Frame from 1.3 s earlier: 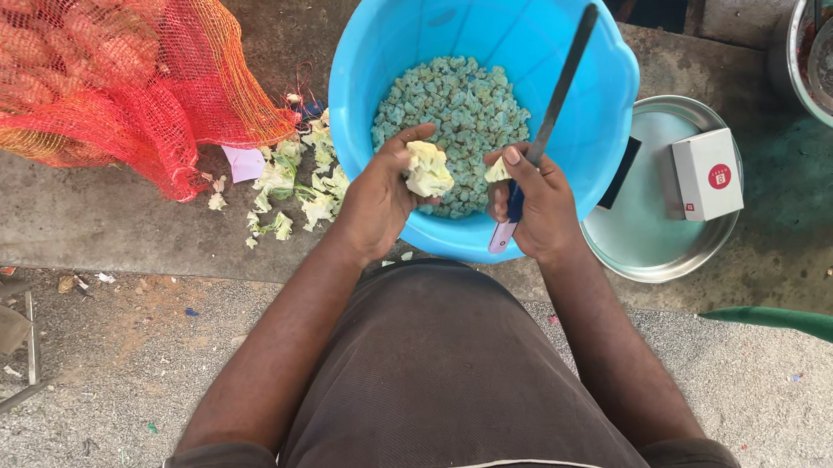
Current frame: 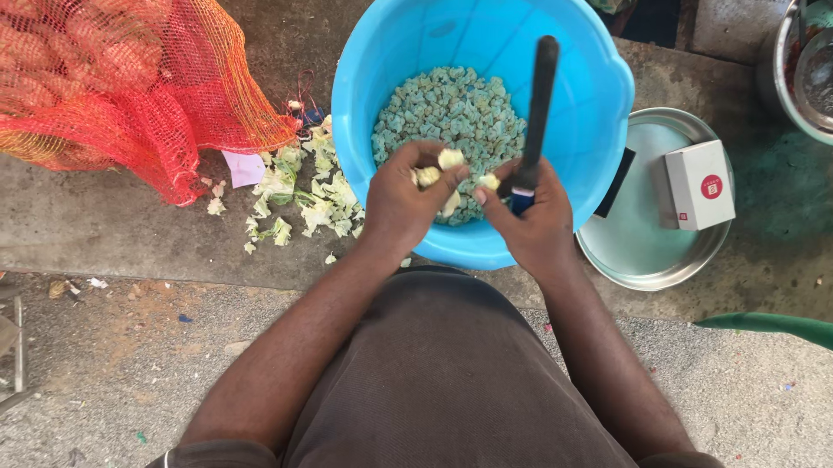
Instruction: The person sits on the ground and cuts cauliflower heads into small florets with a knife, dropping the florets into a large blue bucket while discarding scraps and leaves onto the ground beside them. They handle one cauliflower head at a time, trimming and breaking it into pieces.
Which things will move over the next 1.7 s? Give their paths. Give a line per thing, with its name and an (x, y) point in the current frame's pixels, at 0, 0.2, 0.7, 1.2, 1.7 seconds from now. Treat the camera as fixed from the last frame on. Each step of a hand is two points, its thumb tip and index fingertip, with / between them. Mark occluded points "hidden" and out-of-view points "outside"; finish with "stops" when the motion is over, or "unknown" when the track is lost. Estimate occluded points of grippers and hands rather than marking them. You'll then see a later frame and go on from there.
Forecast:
knife with blue handle: (536, 130) (531, 135) (519, 154) (533, 148) (522, 146)
cauliflower chunk: (435, 177) (434, 184) (402, 172) (436, 209) (436, 202)
left hand: (458, 174)/(441, 156) (426, 155)/(433, 152) (394, 142)/(406, 141) (475, 202)/(481, 179) (470, 195)/(457, 175)
right hand: (475, 191)/(497, 171) (484, 189)/(494, 166) (473, 204)/(496, 172) (487, 210)/(500, 176) (477, 207)/(498, 178)

